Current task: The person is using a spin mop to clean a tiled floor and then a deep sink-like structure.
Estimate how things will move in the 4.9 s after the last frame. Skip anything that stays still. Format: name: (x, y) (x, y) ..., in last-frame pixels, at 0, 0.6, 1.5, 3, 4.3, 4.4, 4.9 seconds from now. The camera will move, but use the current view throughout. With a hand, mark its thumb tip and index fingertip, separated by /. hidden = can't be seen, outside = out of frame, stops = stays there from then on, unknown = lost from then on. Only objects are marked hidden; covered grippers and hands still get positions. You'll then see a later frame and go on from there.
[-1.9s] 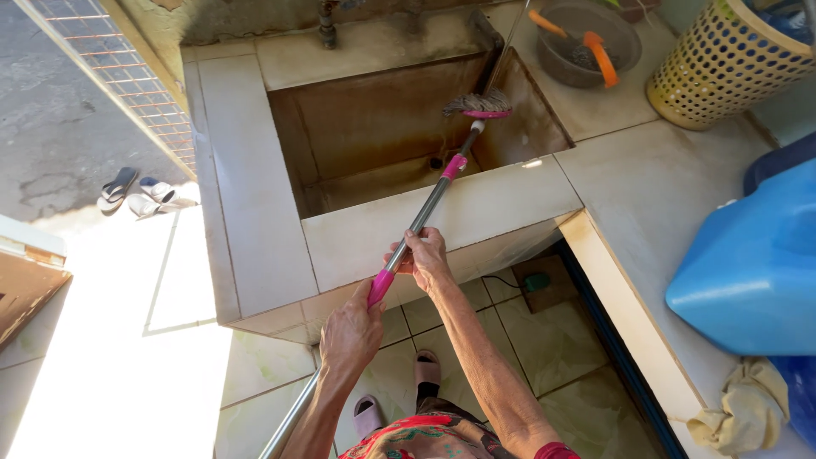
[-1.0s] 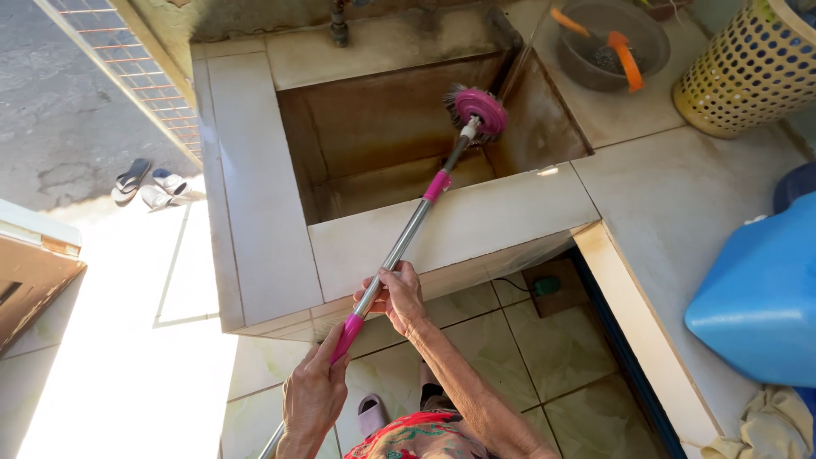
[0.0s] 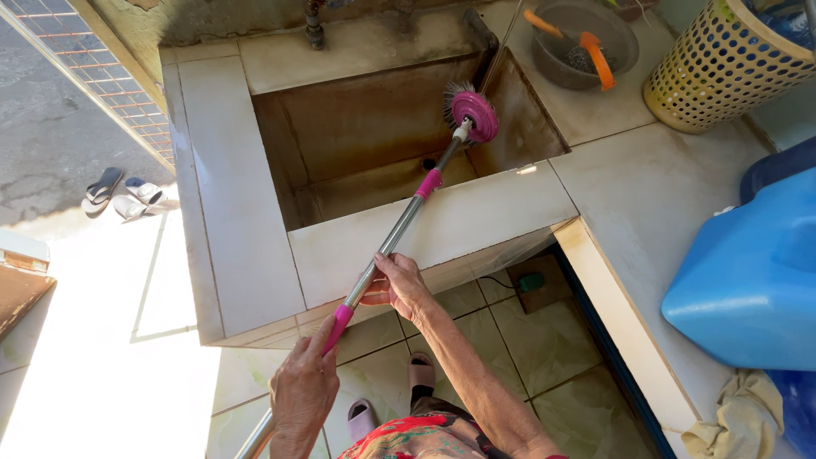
pink spin mop with steel pole: (339, 323) (352, 309) (354, 64) (544, 39) (552, 63) (527, 91) (535, 89)
left hand: (333, 349)/(329, 313) (377, 377)/(342, 345) (427, 58)/(419, 83) (541, 59)/(543, 48) (546, 89)/(545, 80) (531, 104)/(530, 94) (539, 107)/(540, 95)
right hand: (377, 253)/(373, 264) (395, 239)/(388, 244) (476, 90)/(464, 87) outside outside/(584, 12) (559, 18)/(563, 39) (571, 3)/(575, 29)

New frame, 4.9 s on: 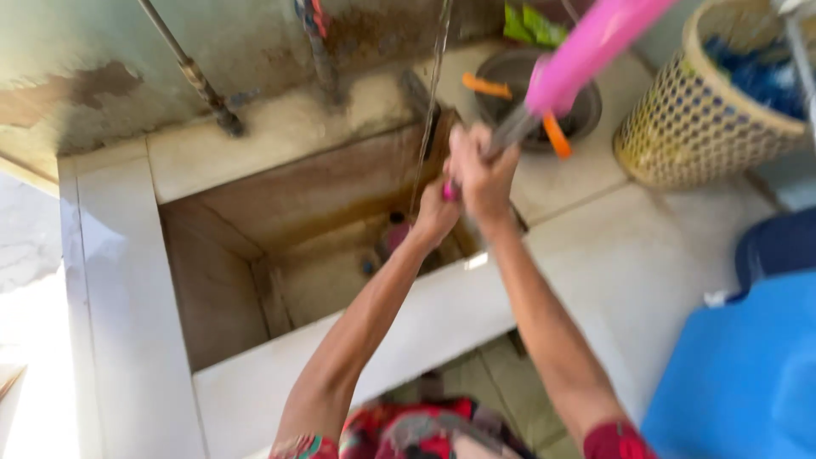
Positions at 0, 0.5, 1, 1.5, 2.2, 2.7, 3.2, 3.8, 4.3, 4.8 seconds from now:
pink spin mop with steel pole: (453, 190) (460, 165) (476, 157) (451, 169) (448, 172) (452, 195) (470, 222) (402, 243) (333, 249) (440, 234)
left hand: (475, 189)/(475, 176) (474, 180)/(474, 172) (484, 175)/(477, 158) (455, 195)/(442, 156) (455, 183)/(449, 167) (458, 194)/(450, 182) (464, 228)/(467, 213) (398, 247)/(406, 228) (331, 256)/(309, 243) (429, 234)/(416, 218)
right hand: (465, 120)/(472, 151) (471, 102)/(478, 134) (501, 71)/(511, 112) (457, 113)/(473, 141) (506, 100)/(513, 130) (498, 121)/(512, 145) (575, 189)/(582, 219) (540, 226)/(540, 254) (374, 227)/(390, 240) (523, 229)/(533, 249)

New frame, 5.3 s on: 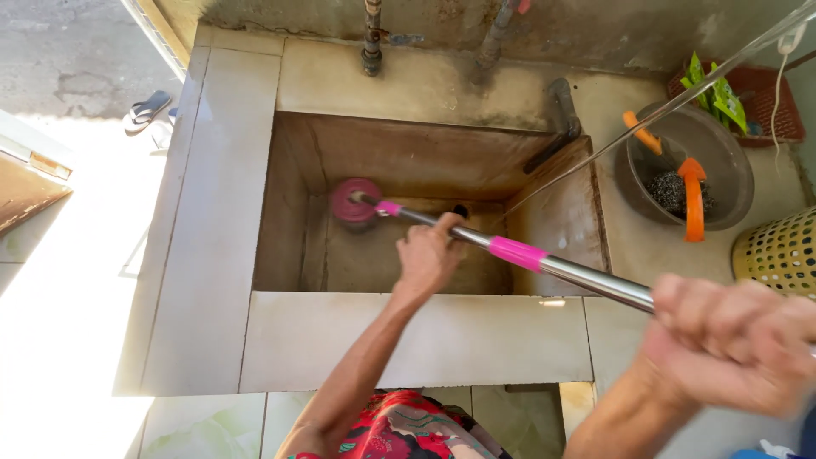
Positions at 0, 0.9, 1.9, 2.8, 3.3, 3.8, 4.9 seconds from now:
pink spin mop with steel pole: (516, 254) (570, 267) (563, 259) (556, 288) (615, 310) (450, 258) (695, 336)
left hand: (463, 240)/(458, 224) (520, 259)/(520, 234) (542, 267)/(546, 264) (557, 273)/(545, 274) (591, 302)/(598, 294) (451, 243)/(449, 235) (668, 319)/(682, 312)
right hand: (757, 324)/(737, 350) (726, 320)/(721, 338) (765, 182)/(753, 225) (707, 351)/(702, 379) (799, 432)/outside (572, 296)/(572, 314) outside

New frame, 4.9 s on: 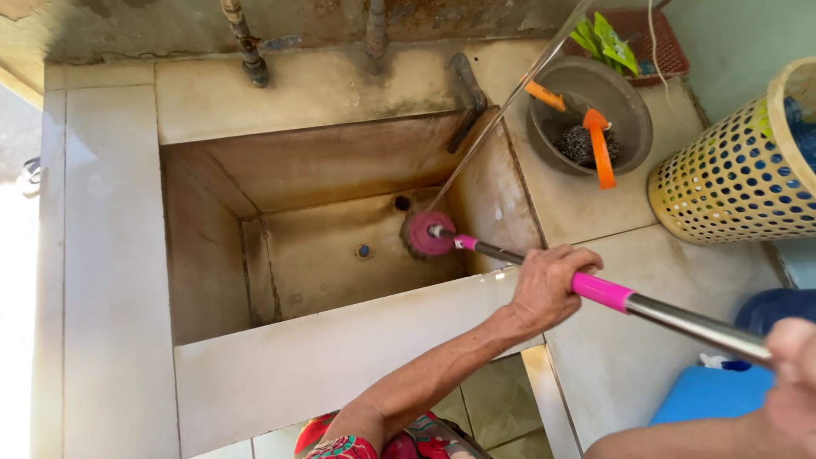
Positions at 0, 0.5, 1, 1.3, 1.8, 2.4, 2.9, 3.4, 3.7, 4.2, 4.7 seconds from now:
pink spin mop with steel pole: (599, 291) (565, 308) (566, 315) (550, 315) (563, 318) (573, 321) (555, 319) (554, 313) (489, 308) (382, 285) (511, 290)
left hand: (582, 277)/(591, 267) (567, 296)/(583, 287) (559, 308)/(578, 300) (542, 306)/(555, 298) (568, 310)/(583, 301) (573, 310)/(592, 304) (550, 310)/(570, 304) (544, 304)/(566, 296) (488, 298)/(509, 280) (399, 272)/(399, 255) (516, 279)/(525, 271)
right hand: (759, 324)/(744, 341) (670, 335)/(659, 362) (664, 372)/(649, 381) (642, 374)/(626, 387) (720, 351)/(705, 374) (733, 397)/(704, 409) (658, 383)/(647, 396) (706, 395)/(671, 399) (663, 389)/(635, 400) (475, 321)/(487, 333) (611, 358)/(614, 376)

